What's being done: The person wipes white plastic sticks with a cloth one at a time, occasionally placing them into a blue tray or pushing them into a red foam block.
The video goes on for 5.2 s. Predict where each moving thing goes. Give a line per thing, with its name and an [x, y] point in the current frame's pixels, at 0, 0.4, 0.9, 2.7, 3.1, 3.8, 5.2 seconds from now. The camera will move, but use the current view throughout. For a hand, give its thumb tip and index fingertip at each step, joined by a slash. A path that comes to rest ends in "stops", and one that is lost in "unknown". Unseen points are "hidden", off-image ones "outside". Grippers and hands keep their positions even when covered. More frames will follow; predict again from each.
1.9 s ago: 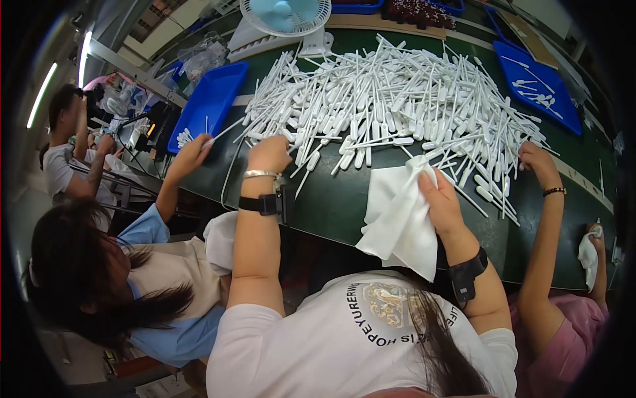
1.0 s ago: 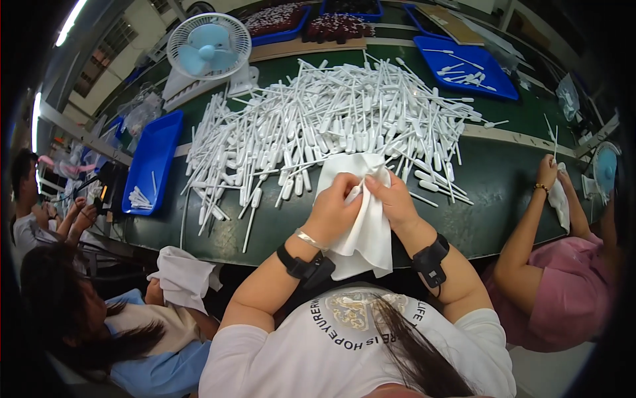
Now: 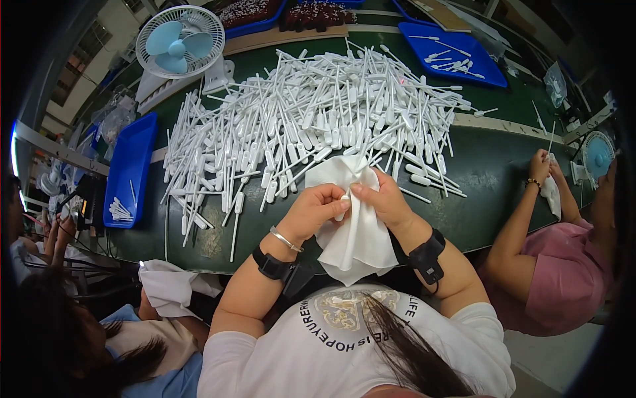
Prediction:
white cloth: [355, 224] [355, 206] [353, 195] [330, 218] [352, 223] [346, 223] [348, 239]
white plastic stick: [352, 190] [345, 184] [354, 202] hidden [344, 155] [297, 184] [319, 174]
left hand: [346, 203]/[347, 204] [342, 196]/[343, 196] [350, 221]/[348, 215] [336, 220]/[339, 216] [325, 211]/[325, 203] [295, 170]/[299, 180] [332, 178]/[330, 179]
right hand: [356, 187]/[350, 176] [373, 167]/[353, 165] [366, 166]/[354, 157] [342, 205]/[328, 197] [354, 184]/[341, 185] [361, 175]/[333, 181] [351, 195]/[341, 188]

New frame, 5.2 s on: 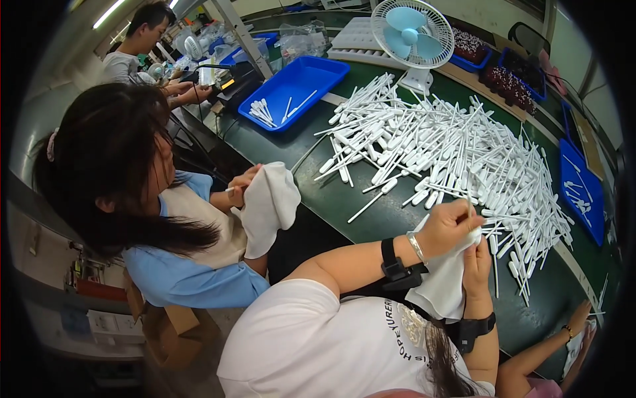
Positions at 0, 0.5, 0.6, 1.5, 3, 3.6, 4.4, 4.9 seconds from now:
white cloth: [443, 274] [449, 276] [449, 273] [447, 283] [450, 270] [461, 259] [460, 243] [463, 242]
white plastic stick: [470, 211] [472, 237] [476, 196] [568, 190] hidden hidden hidden hidden
white plastic stick: hidden hidden hidden hidden [498, 206] [480, 217] [511, 271] [512, 291]
left hand: [477, 220]/[473, 220] [470, 236]/[475, 230] [473, 216]/[475, 214] [565, 184]/[564, 184] [492, 214]/[494, 211] [470, 241]/[472, 238] [491, 291]/[494, 293] [490, 299]/[489, 299]
right hand: [470, 243]/[466, 233] [469, 235]/[463, 226] [468, 234]/[459, 228] [453, 233]/[447, 218] [466, 238]/[452, 230] [491, 230]/[472, 223] [484, 241]/[470, 232] [490, 236]/[475, 222]

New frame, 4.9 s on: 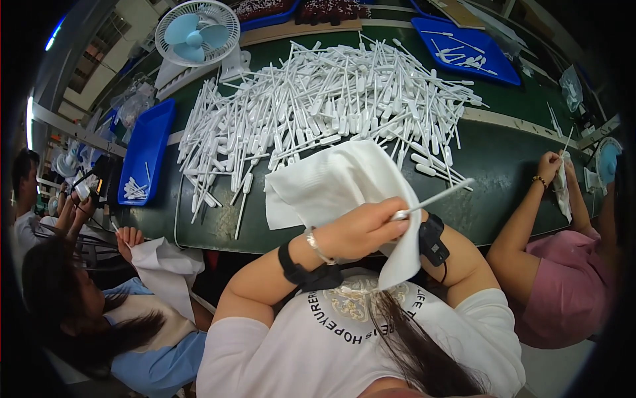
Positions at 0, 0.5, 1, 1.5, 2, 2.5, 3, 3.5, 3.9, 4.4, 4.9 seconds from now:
white cloth: [343, 187] [367, 192] [322, 202] [322, 204] [323, 208] [329, 216] [338, 246] [345, 251] [341, 249] [345, 198] [346, 199]
white plastic stick: [429, 200] [347, 162] [369, 157] [361, 158] [358, 160] [279, 179] [281, 167] [345, 163] [314, 176] [284, 157] [293, 187]
white plastic stick: hidden hidden hidden hidden hidden [372, 156] [372, 156] [359, 164] [343, 171] [294, 169] [307, 182]
left hand: [405, 225]/[408, 223] [349, 185]/[352, 188] [335, 198]/[341, 191] [335, 209]/[343, 203] [337, 211]/[344, 206] [279, 208]/[292, 201] [293, 172]/[292, 163] [342, 182]/[336, 167] [315, 195]/[309, 195] [284, 177]/[299, 176] [303, 182]/[311, 183]
right hand: [367, 163]/[344, 159] [382, 191]/[361, 166] [345, 182]/[331, 179] [342, 195]/[327, 188] [340, 203]/[327, 193] [341, 199]/[326, 193] [347, 240]/[334, 239] [347, 248]/[336, 248] [345, 247]/[336, 248] [364, 167]/[345, 161] [363, 167]/[345, 160]

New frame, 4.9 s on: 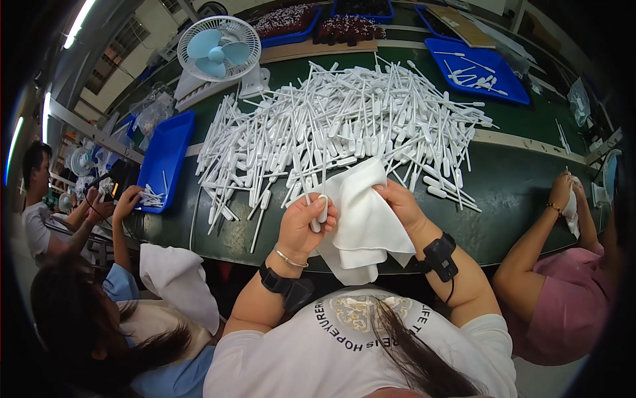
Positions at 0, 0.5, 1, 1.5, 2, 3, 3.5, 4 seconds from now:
white cloth: [360, 219] [355, 223] [351, 221] [363, 196] [378, 199] [363, 213] [365, 202] [378, 214]
white plastic stick: [309, 206] [307, 210] [333, 198] [340, 213] [323, 223] [333, 193] [435, 241] [335, 205]
white plastic stick: [324, 202] [318, 205] [332, 208] [346, 212] [361, 215] [358, 179] [471, 240] [359, 190]
left hand: [319, 201]/[327, 203] [318, 201]/[323, 202] [353, 214]/[353, 212] [362, 235]/[362, 233] [348, 240]/[354, 242] [348, 211]/[351, 202] [424, 254]/[433, 247] [352, 209]/[351, 208]
right hand: [376, 188]/[360, 182] [373, 193]/[359, 186] [358, 204]/[351, 202] [385, 177]/[371, 180] [398, 170]/[374, 171] [386, 188]/[363, 189] [382, 211]/[362, 206] [382, 227]/[372, 217]

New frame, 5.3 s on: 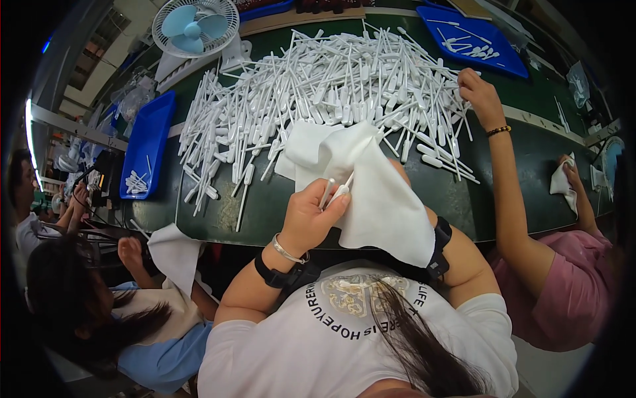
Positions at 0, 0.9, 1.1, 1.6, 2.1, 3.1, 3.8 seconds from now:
white cloth: [368, 187] [351, 197] [340, 192] [351, 185] [357, 187] [355, 213] [352, 207]
white plastic stick: [326, 194] [316, 187] [323, 198] [321, 202] [307, 185] [286, 155] [259, 157]
white plastic stick: [345, 186] [354, 164] [362, 159] [338, 194] [352, 175] [325, 164] [304, 155]
left hand: [344, 199]/[340, 197] [335, 199]/[337, 198] [335, 201]/[335, 193] [335, 207]/[335, 202] [337, 203]/[342, 203] [321, 163]/[328, 161] [290, 146]/[295, 145]
right hand: [360, 180]/[351, 172] [343, 195]/[334, 187] [343, 187]/[334, 182] [352, 175]/[344, 170] [366, 170]/[350, 168] [351, 181]/[334, 186] [348, 178]/[333, 181]

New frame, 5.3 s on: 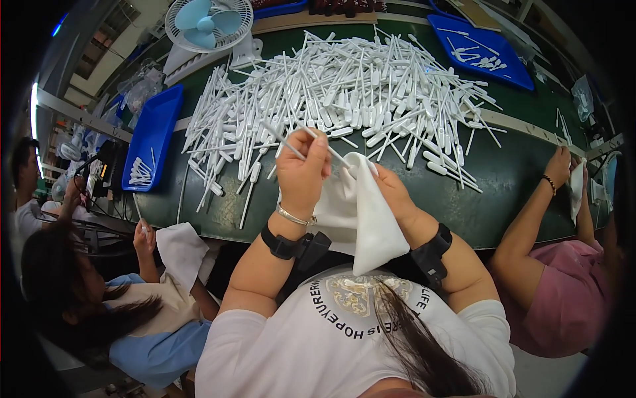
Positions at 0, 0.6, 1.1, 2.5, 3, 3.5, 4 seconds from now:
white cloth: [363, 214] [365, 223] [362, 213] [387, 228] [383, 221] [336, 212] [345, 202]
white plastic stick: [284, 142] [368, 196] [292, 144] hidden [444, 14] [299, 10] [290, 19]
white plastic stick: [328, 148] [379, 162] [320, 145] [459, 47] hidden hidden hidden
left hand: [321, 138]/[324, 142] [369, 179]/[366, 175] [318, 144]/[330, 151] [452, 60]/[447, 63] [449, 38]/[448, 39] [306, 21]/[307, 21] [282, 29]/[281, 28]
right hand: [363, 168]/[348, 175] [359, 170]/[349, 172] [362, 168]/[346, 167] [334, 170]/[320, 159] [346, 185]/[336, 184] [341, 188]/[337, 194] [348, 191]/[344, 196]

